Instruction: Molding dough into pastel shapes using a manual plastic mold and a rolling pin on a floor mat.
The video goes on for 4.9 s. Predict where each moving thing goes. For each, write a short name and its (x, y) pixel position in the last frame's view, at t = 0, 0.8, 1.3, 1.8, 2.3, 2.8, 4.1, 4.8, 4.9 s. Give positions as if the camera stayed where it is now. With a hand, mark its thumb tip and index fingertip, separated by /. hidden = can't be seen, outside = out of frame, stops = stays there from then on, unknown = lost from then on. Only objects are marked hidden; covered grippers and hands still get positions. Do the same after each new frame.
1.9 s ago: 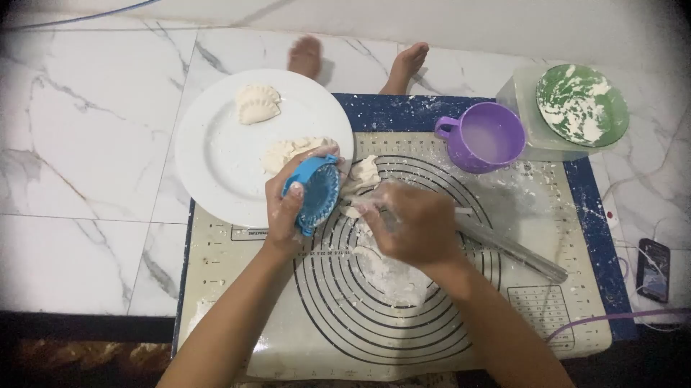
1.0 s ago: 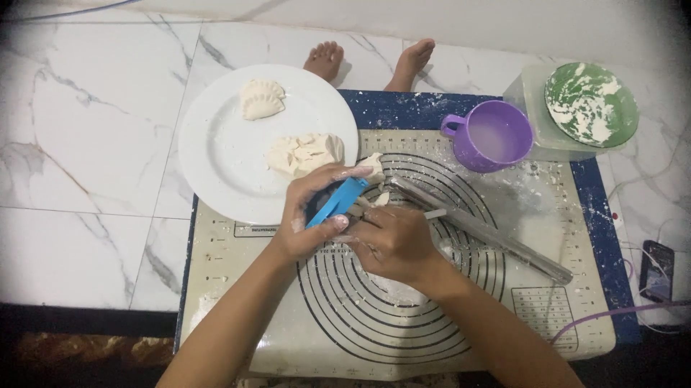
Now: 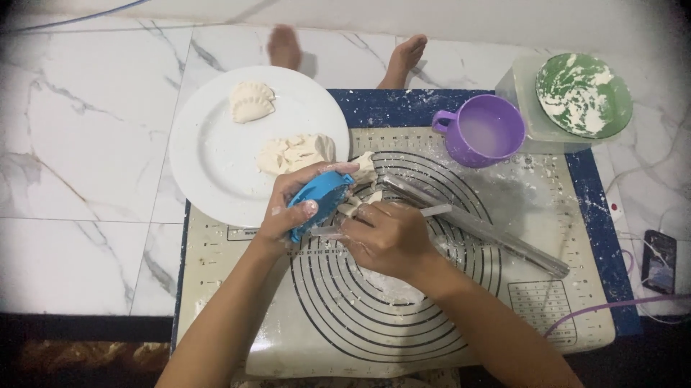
blue plastic pastry mold: (318, 199) (310, 195) (298, 189) (311, 198) (332, 214) (330, 209) (391, 143) (397, 141) (397, 141)
clear plastic knife: (387, 220) (386, 217) (400, 196) (406, 187) (446, 170) (464, 180) hidden hidden hidden
left hand: (315, 209)/(350, 169) (285, 190)/(327, 154) (266, 176)/(313, 144) (303, 198)/(321, 158) (330, 221)/(333, 176) (332, 208)/(334, 168) (336, 182)/(282, 119) (328, 168)/(294, 122) (329, 168)/(296, 124)
right hand: (343, 222)/(346, 227) (344, 219)/(354, 219) (371, 192)/(357, 178) (357, 191)/(356, 172) (396, 160)/(402, 132) (414, 168)/(409, 147) (411, 147)/(420, 137) (367, 181)/(361, 157) (366, 183)/(361, 157)

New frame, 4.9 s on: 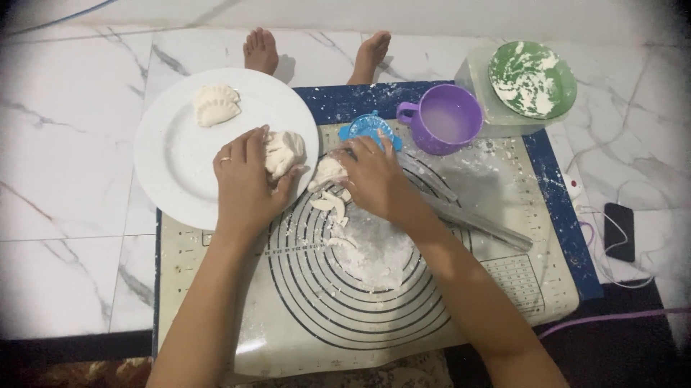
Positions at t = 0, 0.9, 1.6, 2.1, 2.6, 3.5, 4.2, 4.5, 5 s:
lump of dough scraps: (329, 171) (336, 189) (335, 199) (341, 197) (342, 197) (341, 226) (353, 178) (344, 176) (345, 156)
left hand: (304, 169)/(267, 127) (317, 176)/(273, 122) (318, 213)/(319, 186) (325, 206)/(324, 195) (327, 200)/(327, 191) (322, 195)/(312, 176) (306, 179)/(298, 173) stops
right hand: (343, 181)/(336, 155) (354, 188)/(355, 170) (342, 217)/(343, 191) (338, 205)/(339, 190) (337, 199)/(341, 195) (349, 231)/(351, 223) (355, 190)/(362, 176) (351, 187)/(359, 174) (347, 167)/(360, 160)

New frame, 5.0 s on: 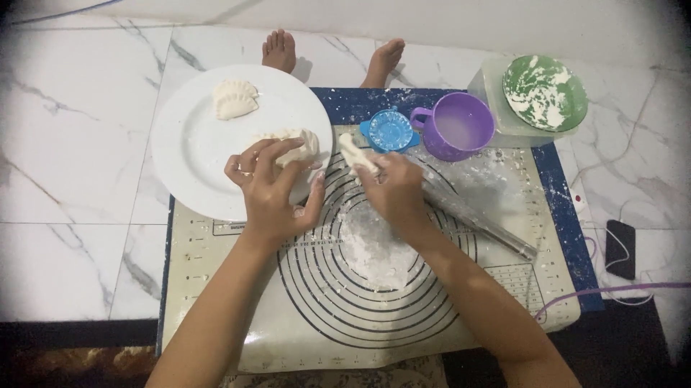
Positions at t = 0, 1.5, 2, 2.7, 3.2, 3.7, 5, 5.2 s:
lump of dough scraps: (356, 155) (354, 174) (352, 169) (358, 191) (362, 195) (358, 193) (356, 199) (353, 196)
left hand: (322, 174)/(314, 166) (335, 178)/(330, 173) (335, 174)/(329, 168) (345, 203)/(344, 168) (346, 208)/(345, 181) (346, 196)/(340, 186) (343, 204)/(342, 190) (341, 200)/(339, 191)
right hand: (358, 166)/(371, 159) (352, 187)/(354, 171) (360, 181)/(357, 169) (359, 195)/(356, 181) (366, 215)/(358, 181) (357, 203)/(360, 193) (357, 207)/(361, 203) (355, 199)/(356, 199)

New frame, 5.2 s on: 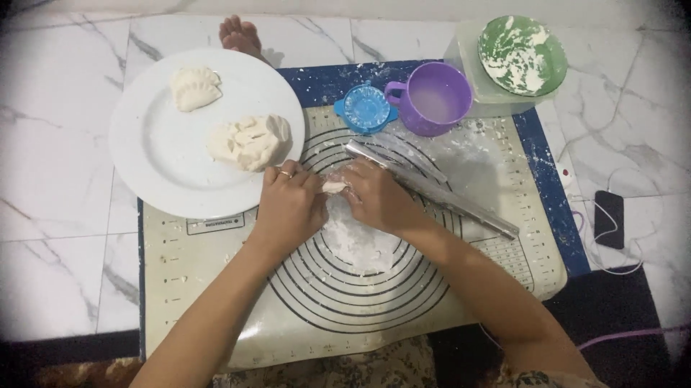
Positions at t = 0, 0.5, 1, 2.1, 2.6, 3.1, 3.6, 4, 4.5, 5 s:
lump of dough scraps: (335, 186) (337, 184) (336, 184) (361, 176) (365, 160) (364, 157) (358, 163) (349, 162) (357, 153) (376, 151)
small piece of dough: hidden hidden hidden (320, 168) (322, 150) (331, 166) stops
left hand: (323, 191)/(321, 182) (325, 194)/(320, 183) (330, 192)/(323, 179) (321, 174)/(316, 161) (315, 157)/(313, 148) (316, 167)/(319, 152) (321, 174)/(316, 157) (314, 175)/(316, 155) (317, 175)/(318, 157) (320, 176)/(318, 157)
right hand: (337, 188)/(338, 189) (340, 205)/(331, 172) (338, 201)/(350, 172) (353, 165)/(346, 156) (363, 147)/(349, 148) (364, 148)/(347, 156) (361, 148)/(346, 153) (354, 191)/(341, 129) (350, 164)/(350, 131) (371, 149)/(362, 135)

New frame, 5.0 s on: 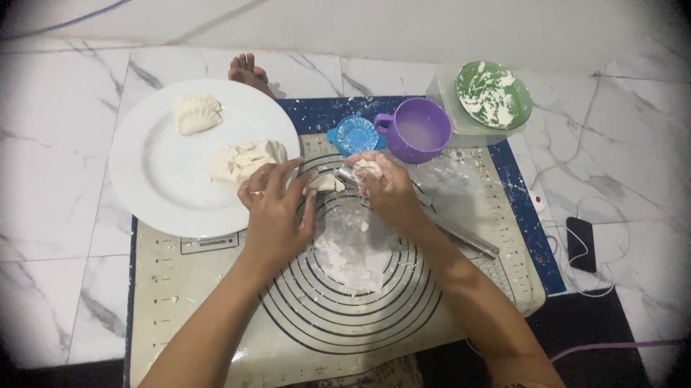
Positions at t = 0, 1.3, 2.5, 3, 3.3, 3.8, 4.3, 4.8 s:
lump of dough scraps: (366, 171) (357, 226) (319, 305) (310, 232) (301, 227) (334, 210) (347, 223) (336, 230)
left hand: (314, 194)/(313, 177) (313, 195)/(312, 181) (303, 183)/(303, 170) (293, 176)/(293, 162) (271, 168)/(267, 151) (269, 166)/(265, 152) (329, 215)/(328, 200) (327, 244)/(317, 220)
right hand: (362, 170)/(353, 156) (367, 230)/(363, 219) (325, 304)/(316, 296) (304, 238)/(311, 233) (299, 243)/(306, 222) (339, 220)/(339, 202) (353, 227)/(346, 215) (343, 240)/(337, 215)

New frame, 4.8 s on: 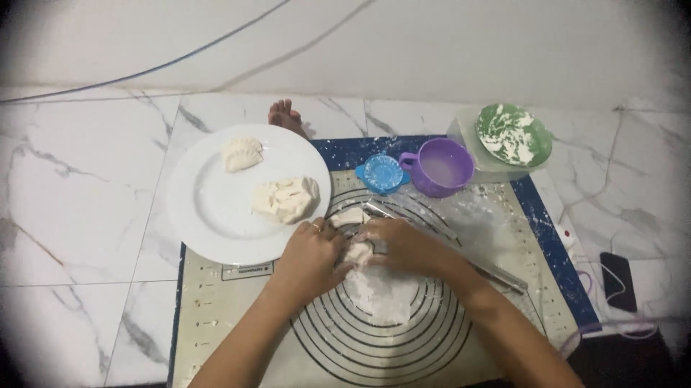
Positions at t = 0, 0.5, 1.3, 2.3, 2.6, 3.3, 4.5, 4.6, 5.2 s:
lump of dough scraps: (357, 253) (358, 249) (362, 242) (359, 242) (359, 239) (357, 249) (363, 242) stops
left hand: (349, 266)/(340, 243) (346, 264)/(343, 252) (354, 246)/(350, 235) (351, 247)/(348, 242) (353, 248)/(346, 237) (350, 268)/(346, 231) (345, 248)/(343, 234) stops
right hand: (364, 263)/(358, 239) (371, 260)/(353, 239) (365, 241)/(362, 238) (366, 236)/(366, 243) (372, 250)/(362, 230) (365, 259)/(367, 243) (361, 249)/(361, 240) stops

